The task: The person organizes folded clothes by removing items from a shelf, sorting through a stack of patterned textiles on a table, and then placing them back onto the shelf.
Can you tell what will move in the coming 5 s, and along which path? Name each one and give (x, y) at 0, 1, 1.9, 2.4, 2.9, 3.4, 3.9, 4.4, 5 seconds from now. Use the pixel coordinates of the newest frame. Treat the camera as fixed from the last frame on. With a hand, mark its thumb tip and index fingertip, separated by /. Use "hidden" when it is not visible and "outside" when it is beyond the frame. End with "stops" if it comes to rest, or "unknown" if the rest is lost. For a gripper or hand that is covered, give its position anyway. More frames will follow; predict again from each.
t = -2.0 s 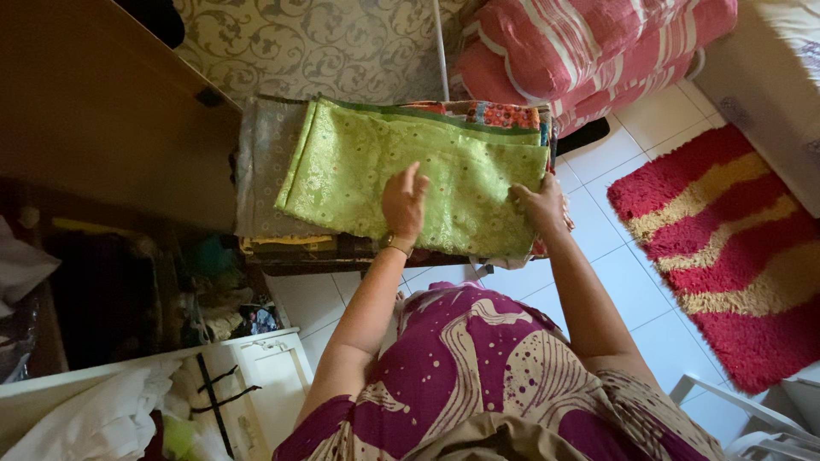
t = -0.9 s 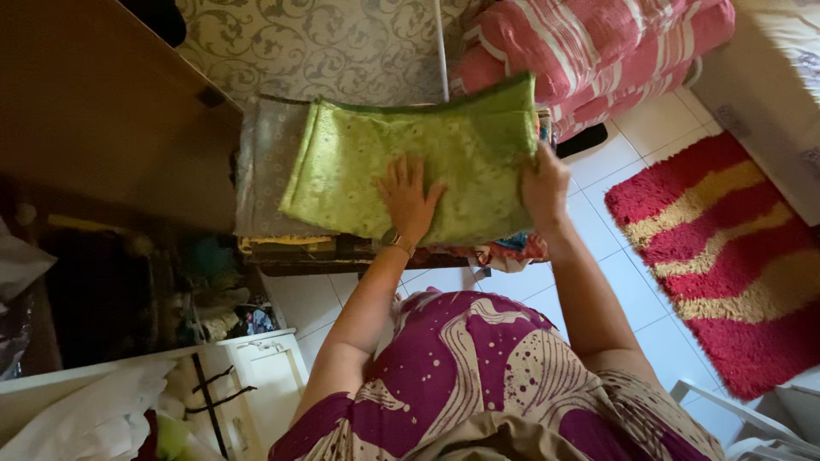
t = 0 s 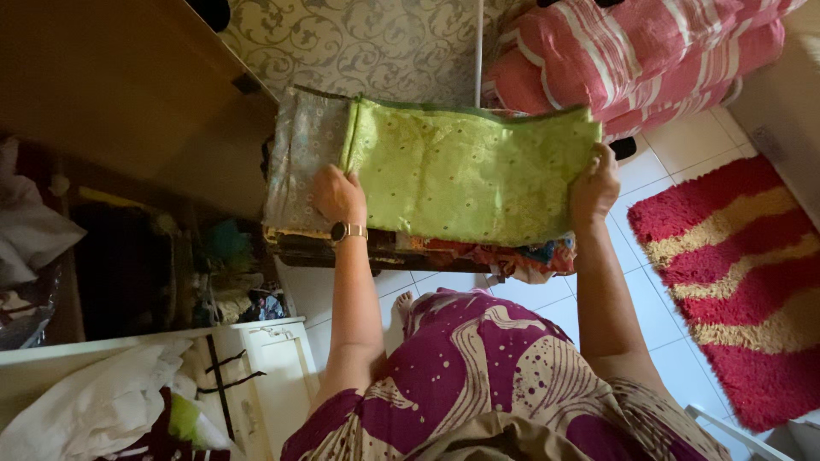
lime green patterned cloth: (468, 177) (464, 172) (468, 169) (488, 167) (486, 167) (495, 165) (501, 168) (497, 173) (473, 173)
left hand: (352, 172)/(331, 170) (348, 179)/(336, 179) (380, 191)/(363, 170) (468, 218)/(469, 177) (477, 207)/(455, 179) (481, 197)/(462, 192) (483, 205)/(472, 204) (449, 176)/(423, 144) (448, 182)/(414, 158)
right hand: (591, 161)/(597, 147) (447, 140)/(455, 113) (405, 175)/(409, 142) (431, 145)/(434, 123) (468, 119)/(466, 111) (478, 155)/(492, 143) (478, 159)/(493, 140) (532, 173)/(569, 149) (489, 190)/(484, 168)

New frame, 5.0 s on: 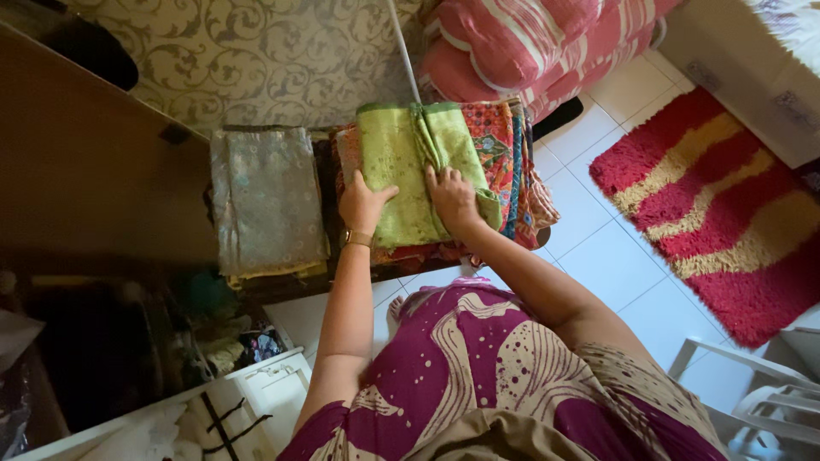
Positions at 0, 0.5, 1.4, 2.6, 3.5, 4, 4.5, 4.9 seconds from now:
lime green patterned cloth: (420, 173) (420, 169) (411, 166) (447, 148) (459, 146) (427, 120) (369, 174) (344, 177)
left hand: (397, 189)/(358, 172) (392, 184)/(376, 170) (371, 199)/(349, 175) (454, 167)/(442, 145) (456, 173)/(451, 158) (422, 175)/(407, 134) (371, 208)/(359, 179) (351, 207)/(331, 183)
right hand: (441, 186)/(430, 165) (454, 181)/(437, 155) (405, 175)/(407, 139) (456, 135)/(439, 136) (481, 150)/(479, 139) (463, 134)/(459, 115) (408, 186)/(432, 147) (394, 188)/(408, 152)

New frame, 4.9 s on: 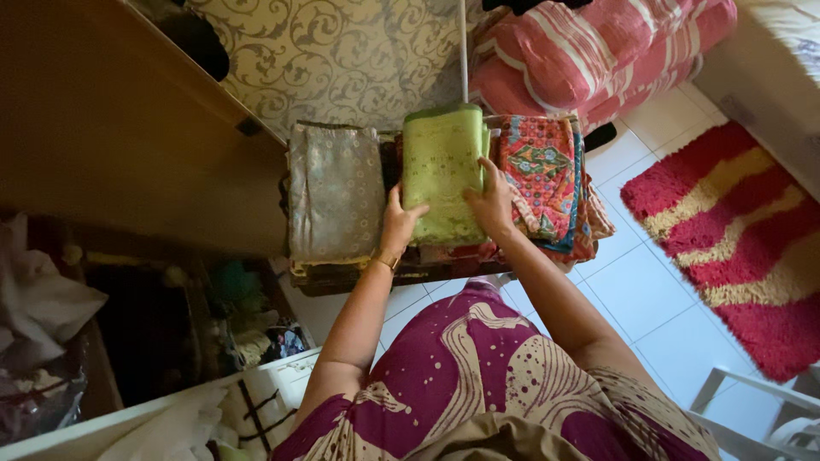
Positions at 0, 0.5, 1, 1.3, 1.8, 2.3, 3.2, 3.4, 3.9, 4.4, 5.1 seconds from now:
lime green patterned cloth: (443, 173) (440, 166) (446, 170) (431, 179) (415, 186) (415, 186) (415, 186) (415, 186) (415, 186) hidden hidden
silver-grey brocade cloth: (336, 192) (336, 192) (336, 192) (336, 192) (337, 186) (355, 173) (342, 183) (345, 184) (378, 144) (447, 174) (448, 174)
left hand: (427, 206)/(407, 182) (467, 192)/(460, 157) (471, 197)/(463, 164) (404, 179)/(393, 157) (324, 197)/(286, 186) (342, 195)/(335, 177) (308, 190)/(314, 181) (320, 193)/(330, 195) (350, 169)/(353, 162) (421, 195)/(426, 186) (418, 211)/(415, 197)
right hand: (467, 191)/(484, 158) (464, 211)/(493, 185) (473, 208)/(493, 190) (465, 214)/(475, 186) (360, 224)/(386, 190) (364, 222)/(387, 196) (364, 197)/(357, 200) (365, 202)/(359, 204) (416, 165)/(402, 165) (477, 197)/(498, 186) (477, 198)/(488, 197)

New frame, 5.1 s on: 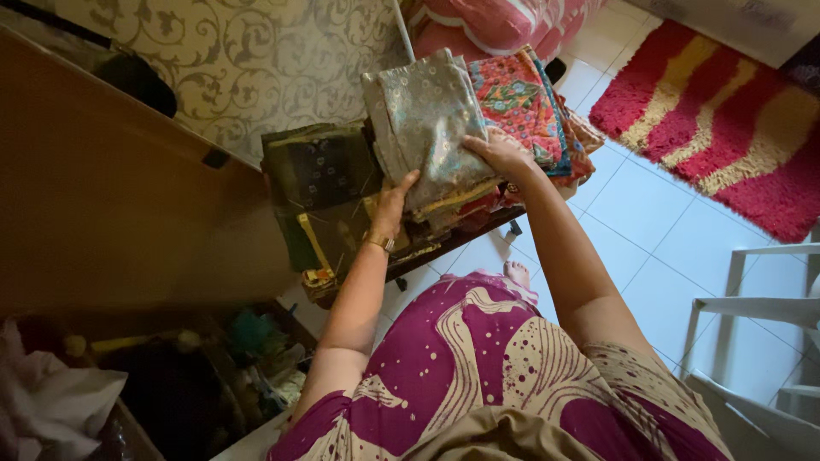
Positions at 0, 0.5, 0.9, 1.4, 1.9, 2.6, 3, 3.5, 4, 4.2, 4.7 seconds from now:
silver-grey brocade cloth: (429, 128) (421, 104) (421, 127) (429, 115) stops
red floral batik cloth: (519, 109) (519, 109) (519, 109) (514, 107) (510, 81) (500, 69) (507, 102) (510, 100) (489, 56) (487, 46) (474, 92)
teal patterned cloth: (561, 141) (561, 141) (561, 141) (561, 141) (530, 80) (515, 73) (546, 87) (554, 84) (531, 108) (530, 109) (535, 92)
left hand: (413, 172)/(405, 164) (384, 137)/(396, 136) (397, 176)/(385, 160) (463, 128)/(437, 82) (540, 134)/(523, 84) (514, 116)/(502, 82) (563, 154)/(537, 121) (565, 143)/(536, 112) (511, 77)/(499, 79) (506, 66)/(492, 59) (480, 105)/(470, 85)
right hand: (466, 141)/(475, 141) (471, 106)/(460, 111) (480, 152)/(470, 143) (531, 140)/(570, 126) (539, 111)/(533, 110) (545, 124)/(550, 105) (551, 102)/(533, 114) (558, 105)/(542, 109) (550, 123)/(547, 108) (551, 122)/(547, 108) (518, 92)/(517, 76)

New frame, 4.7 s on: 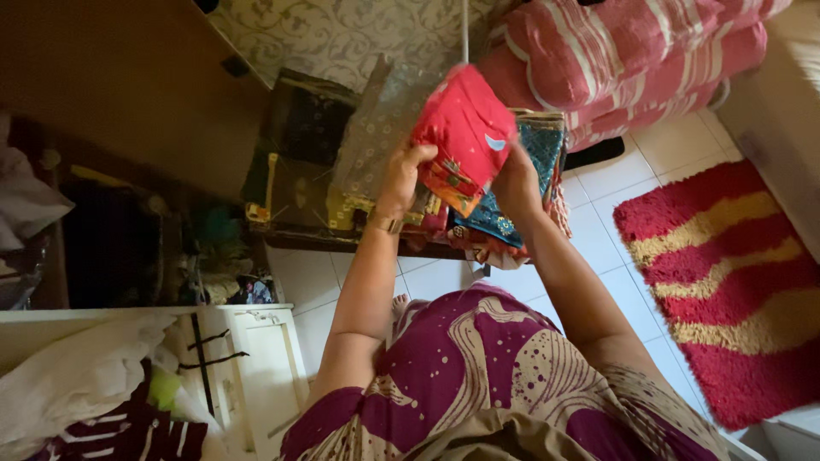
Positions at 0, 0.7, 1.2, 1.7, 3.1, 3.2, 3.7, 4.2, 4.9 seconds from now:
red floral batik cloth: (464, 134) (442, 128) (383, 115) (378, 139) (393, 116) (395, 113) (404, 133) (395, 134) (393, 136)
left hand: (429, 151)/(436, 129) (437, 173)/(413, 120) (342, 129)/(350, 109) (323, 151)/(325, 134) (300, 123)/(307, 106) (294, 122)/(300, 106) (307, 136)/(295, 127) (299, 124)/(288, 131) (305, 105)/(305, 104)
right hand: (500, 156)/(507, 141) (446, 140)/(445, 133) (429, 117)/(434, 99) (428, 143)/(450, 123) (521, 110)/(521, 94) (536, 123)/(532, 109) (504, 125)/(498, 127) (495, 134)/(495, 134) (486, 138)/(490, 153)

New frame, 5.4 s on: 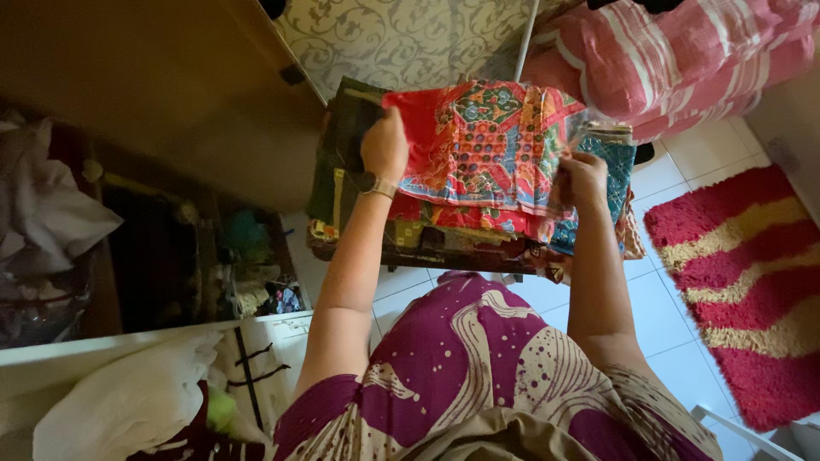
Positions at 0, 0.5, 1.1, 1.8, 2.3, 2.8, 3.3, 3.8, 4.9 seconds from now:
red floral batik cloth: (482, 154) (480, 154) (483, 155) (476, 155) (477, 152) (485, 121) (493, 72) (490, 154) (496, 150)
left hand: (397, 125)/(393, 119) (388, 135)/(384, 147) (397, 145)/(392, 149) (396, 156)/(389, 153) (393, 165)/(378, 148) (422, 85)/(424, 65) (481, 120)/(487, 100) (489, 233)/(501, 207) (424, 160)/(414, 178)
right hand: (564, 157)/(566, 158) (589, 139)/(585, 149) (586, 139)/(599, 131) (565, 154)/(603, 131) (439, 219)/(442, 161) (509, 184)/(512, 146) (614, 59)/(610, 45) (530, 210)/(540, 190) (569, 178)/(573, 174)

